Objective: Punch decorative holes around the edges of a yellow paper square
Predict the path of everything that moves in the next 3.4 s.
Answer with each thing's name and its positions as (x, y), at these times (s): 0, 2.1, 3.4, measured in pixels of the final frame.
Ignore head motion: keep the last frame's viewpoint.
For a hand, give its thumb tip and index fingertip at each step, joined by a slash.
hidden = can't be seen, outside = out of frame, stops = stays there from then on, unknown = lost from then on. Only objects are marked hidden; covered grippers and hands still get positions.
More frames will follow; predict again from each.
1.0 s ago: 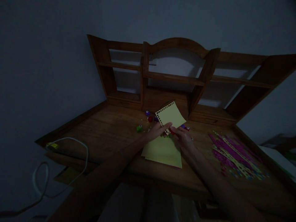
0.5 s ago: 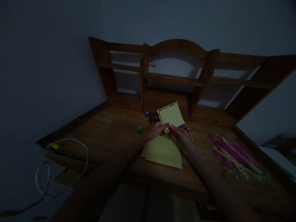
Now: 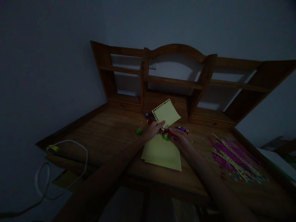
yellow paper square with punched edges: (166, 114) (177, 117) (174, 119)
left hand: (165, 121)/(164, 129) (171, 129)/(169, 130) (165, 119)/(167, 121)
right hand: (171, 130)/(169, 131) (179, 127)/(182, 133) unknown

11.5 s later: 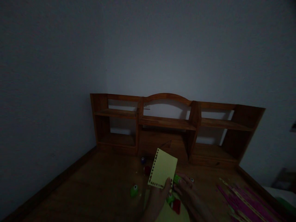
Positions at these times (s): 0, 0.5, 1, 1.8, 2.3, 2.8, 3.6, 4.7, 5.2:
yellow paper square with punched edges: (163, 169) (167, 172) (170, 171) (169, 170) (170, 171) (169, 169) (165, 165) (166, 170) (167, 170)
green craft punch: (177, 179) (176, 180) (176, 181) (175, 185) (174, 184) (175, 186) (176, 180) (175, 184) (175, 184)
left hand: (169, 179)/(165, 168) (171, 181)/(170, 172) (171, 181)/(169, 173) (170, 180)/(170, 172) (171, 180)/(172, 172) (173, 180)/(172, 171) (166, 174)/(166, 171) (172, 183)/(170, 170) (172, 183)/(170, 171)
right hand: (183, 181)/(179, 177) (179, 182)/(177, 177) (178, 184)/(176, 179) (177, 186)/(177, 182) (176, 185)/(176, 184) (177, 185)/(176, 185) (179, 183)/(177, 178) (178, 186)/(178, 183) (177, 185)/(177, 184)

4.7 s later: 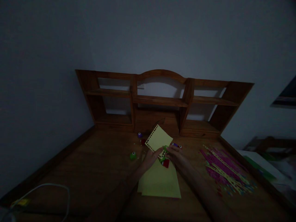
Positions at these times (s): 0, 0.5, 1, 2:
yellow paper square with punched edges: (159, 139) (159, 139) (160, 139) (150, 135)
green craft punch: (165, 149) (165, 149) (165, 148) (170, 156)
left hand: (163, 148)/(162, 140) (163, 148)/(162, 140) (163, 147)/(163, 140) (153, 140)/(151, 136)

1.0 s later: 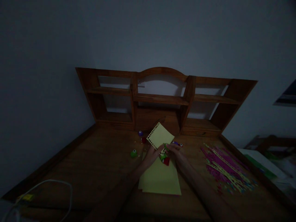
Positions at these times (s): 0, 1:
yellow paper square with punched edges: (160, 137) (151, 134)
green craft punch: (166, 146) (170, 154)
left hand: (164, 145)/(163, 139) (154, 138)/(152, 134)

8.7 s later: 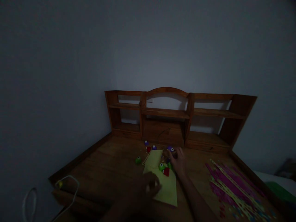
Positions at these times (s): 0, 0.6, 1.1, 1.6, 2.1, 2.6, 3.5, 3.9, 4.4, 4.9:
yellow paper square with punched edges: (153, 158) (158, 151) (155, 142) (161, 141) (159, 142) (154, 142) (152, 143) (152, 144) stops
purple craft punch: (171, 150) (169, 149) (167, 152) (169, 152) (170, 150) (165, 151) (165, 151) (170, 149) (170, 152) (167, 151)
right hand: (170, 151)/(172, 150) (169, 151)/(170, 149) (167, 153)/(166, 147) (168, 155)/(168, 145) (169, 153)/(169, 145) (165, 153)/(165, 150) (164, 153)/(165, 149) (172, 148)/(171, 146) (172, 150)/(171, 145) (169, 150)/(167, 150)

